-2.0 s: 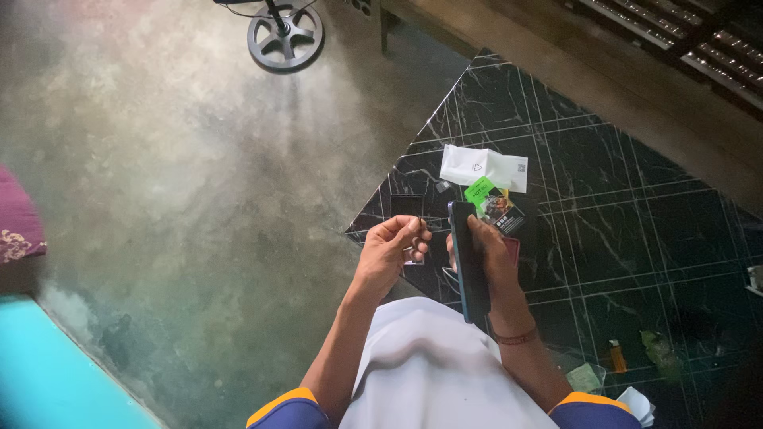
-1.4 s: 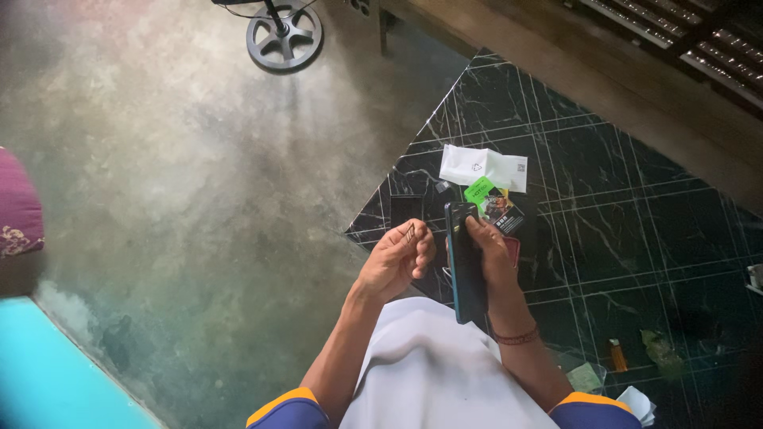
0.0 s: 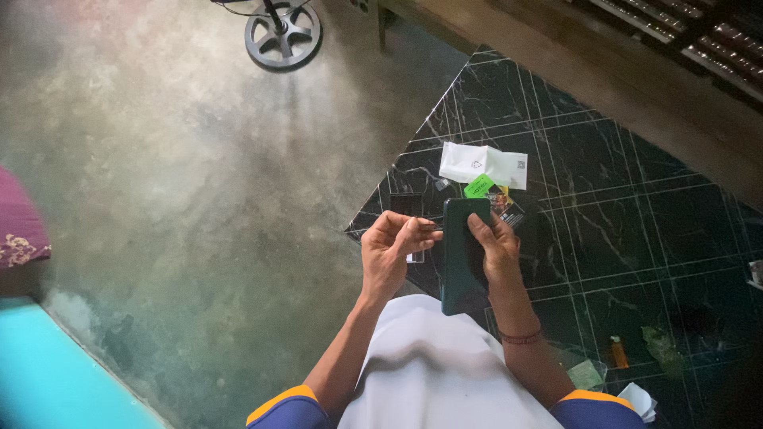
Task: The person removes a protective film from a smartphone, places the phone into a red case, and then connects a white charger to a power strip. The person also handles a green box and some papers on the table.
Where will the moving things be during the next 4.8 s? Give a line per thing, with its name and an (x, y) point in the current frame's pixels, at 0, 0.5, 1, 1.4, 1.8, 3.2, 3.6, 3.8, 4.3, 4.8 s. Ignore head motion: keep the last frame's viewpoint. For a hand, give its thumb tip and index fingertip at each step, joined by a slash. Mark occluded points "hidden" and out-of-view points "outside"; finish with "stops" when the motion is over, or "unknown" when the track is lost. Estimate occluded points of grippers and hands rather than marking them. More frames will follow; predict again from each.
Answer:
dark teal smartphone: (466, 256) (464, 255) (462, 252) (461, 253) (462, 252) (443, 248) (431, 247) (433, 252) (443, 263) (445, 265)
left hand: (413, 223)/(417, 227) (410, 220)/(415, 226) (409, 218)/(415, 223) (410, 218)/(416, 223) (413, 219)/(419, 222) (432, 237)/(433, 230) (423, 239)/(428, 242) (428, 242)/(432, 243) (437, 252)/(436, 259) (438, 255)/(439, 255)
right hand: (473, 217)/(465, 214) (471, 218)/(462, 213) (467, 221)/(462, 214) (463, 220)/(460, 216) (464, 221)/(460, 217) (487, 223)/(472, 221) (485, 238)/(486, 232) (492, 247)/(494, 239) (490, 245)/(493, 237) (484, 244)/(487, 236)

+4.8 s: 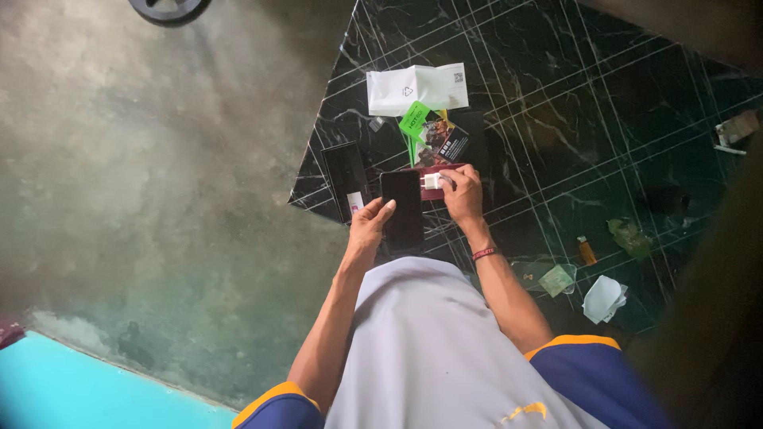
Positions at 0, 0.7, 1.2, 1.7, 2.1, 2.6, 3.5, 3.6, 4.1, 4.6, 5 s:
dark teal smartphone: (402, 213) (406, 218) (400, 227) (387, 227) (383, 225) (387, 226) (392, 223) (390, 218) (383, 202) stops
tiny SIM card: hidden (437, 172) (426, 167) (371, 205) (361, 205) (372, 199) (379, 197) (378, 191) (367, 177) (362, 176) (357, 175)
left hand: (391, 205)/(393, 204) (394, 208)/(400, 207) (387, 214)/(395, 214) (374, 213)/(384, 205) (368, 212)/(378, 204) (369, 212)/(380, 209) (370, 211)/(364, 205) (370, 205)/(363, 199) (367, 185)/(353, 187) (359, 184)/(353, 188) (353, 188)/(356, 187)
right hand: (438, 178)/(439, 168) (435, 170)/(435, 170) (431, 167)/(431, 165) (373, 208)/(373, 204) (382, 211)/(374, 205) (388, 226)/(383, 196) (394, 222)/(392, 187) (394, 215)/(390, 186) (383, 199)/(379, 171) stops

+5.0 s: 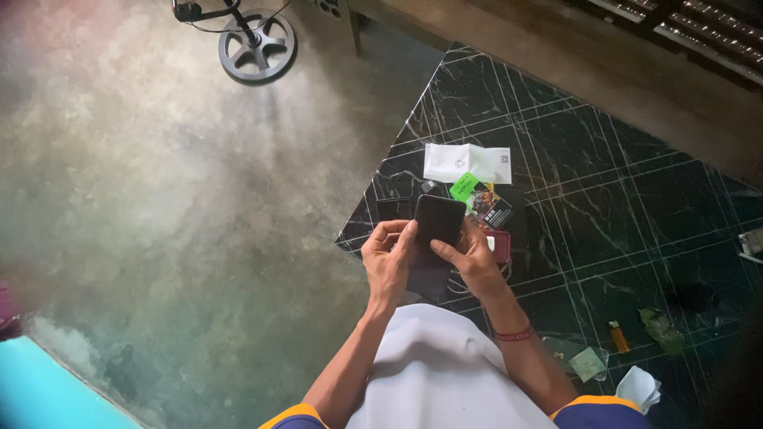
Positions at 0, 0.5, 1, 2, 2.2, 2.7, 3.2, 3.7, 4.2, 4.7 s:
left hand: (412, 226)/(412, 227) (406, 221)/(410, 223) (404, 222)/(408, 223) (403, 218)/(408, 220) (404, 220)/(410, 222) (403, 217)/(408, 219) (405, 221)/(409, 218) (406, 222)/(410, 218) (406, 222)/(410, 221) (407, 220)/(406, 210)

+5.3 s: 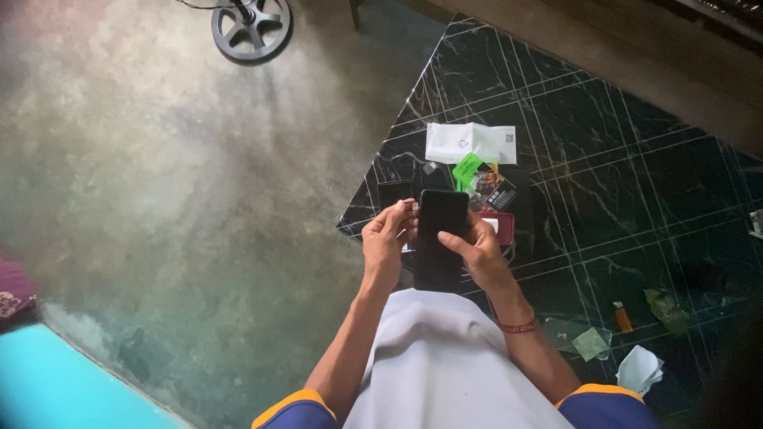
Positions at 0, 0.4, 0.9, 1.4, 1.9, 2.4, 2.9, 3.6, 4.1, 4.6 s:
left hand: (399, 204)/(412, 204) (399, 211)/(415, 211) (400, 214)/(415, 215) (407, 218)/(413, 214) stops

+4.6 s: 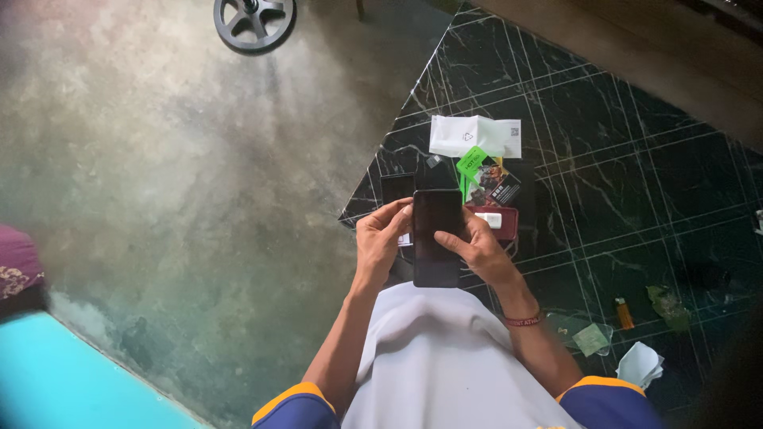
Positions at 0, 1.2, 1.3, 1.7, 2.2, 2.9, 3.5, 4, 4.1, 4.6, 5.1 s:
left hand: (407, 208)/(414, 198) (403, 205)/(410, 202) (406, 206)/(412, 204) (419, 207)/(414, 196) (422, 204)/(420, 187) (431, 206)/(421, 199) (423, 210)/(418, 193) (413, 221)/(412, 200) (409, 221)/(405, 197) (401, 216)/(404, 196) (402, 202)/(404, 184)
right hand: (437, 236)/(430, 209) (423, 243)/(440, 191) (418, 249)/(447, 190) (430, 244)/(424, 202) (453, 234)/(420, 240) (443, 236)/(417, 251) (427, 240)/(428, 201) (429, 244)/(443, 194) (432, 240)/(444, 193) (439, 232)/(451, 189) (436, 217)/(449, 173)

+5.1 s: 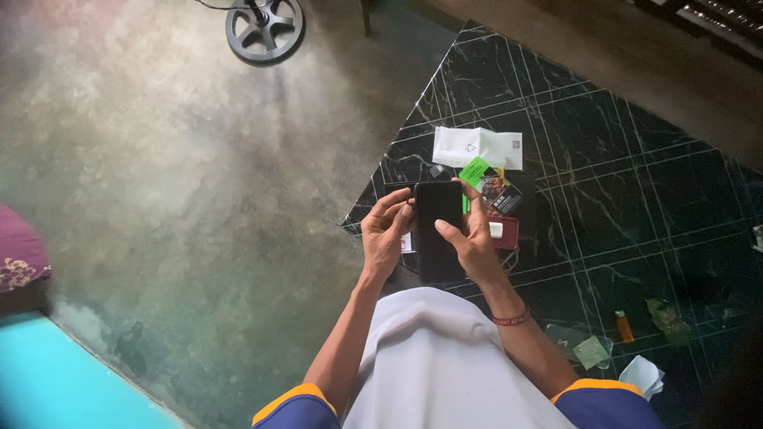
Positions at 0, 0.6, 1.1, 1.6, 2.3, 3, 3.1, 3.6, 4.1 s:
left hand: (406, 209)/(408, 192) (410, 212)/(412, 197) (407, 208)/(412, 197) (406, 212)/(410, 206) (408, 211)/(418, 202) (405, 209)/(418, 201) (405, 208)/(419, 202) (410, 206)/(424, 200) (412, 201)/(426, 197)

